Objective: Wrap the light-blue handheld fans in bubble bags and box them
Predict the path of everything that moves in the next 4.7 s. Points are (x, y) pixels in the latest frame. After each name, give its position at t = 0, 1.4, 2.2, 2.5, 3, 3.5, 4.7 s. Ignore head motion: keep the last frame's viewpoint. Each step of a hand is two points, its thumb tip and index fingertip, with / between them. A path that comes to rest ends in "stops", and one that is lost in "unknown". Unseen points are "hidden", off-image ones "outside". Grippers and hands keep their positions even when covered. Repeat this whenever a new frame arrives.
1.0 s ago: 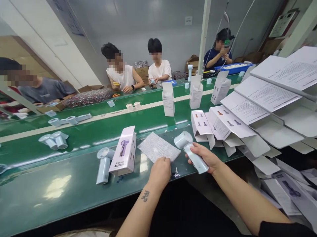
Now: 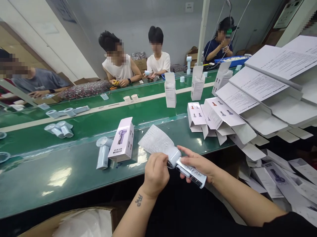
light-blue handheld fan: (184, 167) (149, 110) (164, 127) (164, 128) (122, 122) (129, 125) hidden
clear bubble bag: (157, 142) (150, 114) (164, 127) (164, 128) (122, 119) (128, 123) (164, 134)
white printed fan box: (122, 140) (122, 140) (126, 135) (131, 138) (136, 144) (134, 144) (151, 148)
left hand: (165, 161)/(170, 160) (134, 99)/(127, 97) (127, 132)/(112, 121) (128, 149)/(131, 135) (129, 154)/(137, 144) (131, 153)/(137, 144) (151, 160)/(155, 141)
right hand: (180, 159)/(178, 149) (149, 99)/(150, 95) (165, 99)/(165, 103) (158, 122)/(159, 116) (124, 92)/(132, 93) (118, 99)/(120, 95) (166, 155)/(151, 126)

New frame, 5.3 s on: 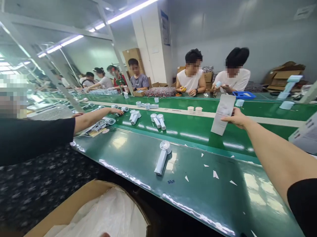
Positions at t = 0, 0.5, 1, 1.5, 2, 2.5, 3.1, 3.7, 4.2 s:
white printed fan box: (245, 137) (254, 113) stops
light-blue handheld fan: (163, 157) (158, 162) (153, 220) outside outside outside outside outside outside

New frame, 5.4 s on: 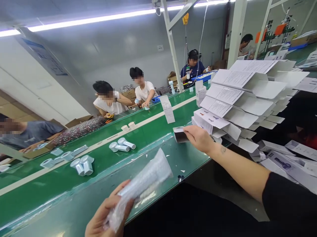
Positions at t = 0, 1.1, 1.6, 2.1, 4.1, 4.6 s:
clear bubble bag: (140, 188) (159, 155) hidden hidden hidden hidden
white printed fan box: (181, 134) (160, 158) (152, 115) (156, 113) hidden hidden
light-blue handheld fan: (126, 143) (126, 143) (126, 143) (128, 152) hidden (173, 165)
light-blue handheld fan: (118, 147) (118, 147) (118, 147) (120, 154) (125, 187) (125, 187)
left hand: (130, 199)/(124, 203) (160, 163)/(158, 166) (135, 135)/(129, 139) (131, 146)/(130, 149) outside outside
right hand: (187, 133)/(183, 133) (166, 166)/(158, 146) (152, 116)/(153, 106) (156, 115)/(161, 107) unknown

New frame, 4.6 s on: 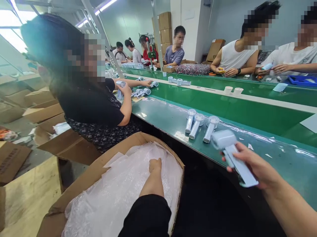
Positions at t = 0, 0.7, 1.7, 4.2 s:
light-blue handheld fan: (234, 157) (188, 187) (204, 199) outside
clear bubble bag: hidden (167, 173) (181, 180) outside
left hand: (159, 157)/(156, 158) (169, 171)/(169, 172) (196, 198)/(199, 199) outside
right hand: (233, 154)/(226, 143) (189, 188)/(180, 179) (197, 191)/(197, 181) outside

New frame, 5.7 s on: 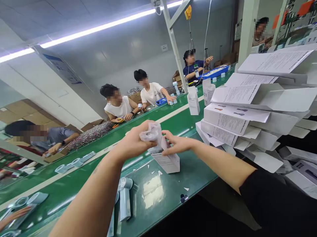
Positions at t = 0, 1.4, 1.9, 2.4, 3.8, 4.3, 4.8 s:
light-blue handheld fan: (125, 197) (125, 197) (128, 199) outside hidden (180, 207) (179, 200)
white printed fan box: (167, 159) (169, 116) stops
clear bubble bag: hidden outside outside outside (145, 190) (152, 185) (158, 179)
left hand: (156, 142)/(156, 129) outside outside outside/(114, 234) (154, 218)/(157, 205) (163, 216)/(167, 205) (162, 198)/(160, 201)
right hand: (163, 152)/(159, 136) (136, 149)/(144, 139) (124, 205)/(129, 194) outside unknown

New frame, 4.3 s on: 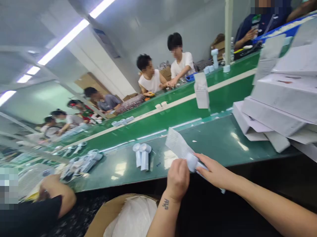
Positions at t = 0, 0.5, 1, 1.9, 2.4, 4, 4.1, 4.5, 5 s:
light-blue handheld fan: (201, 168) (200, 164) (202, 166) (196, 162) (192, 156) hidden hidden (177, 116) (186, 111)
clear bubble bag: (179, 145) (183, 144) (175, 152) (177, 148) (172, 154) hidden hidden (175, 115) (185, 109)
white printed fan box: hidden hidden hidden hidden hidden (253, 103) (212, 114) (194, 131) (192, 125)
left hand: (185, 168)/(190, 162) (184, 158)/(183, 159) (197, 159)/(191, 153) (185, 162)/(187, 159) (184, 159)/(187, 157) unknown
right hand: (198, 168)/(193, 156) (198, 164)/(197, 155) (199, 164)/(198, 158) (193, 161)/(194, 155) (188, 153)/(189, 152) (260, 120)/(251, 119) (228, 126)/(220, 127) (198, 130)/(193, 129) (197, 126)/(194, 120)

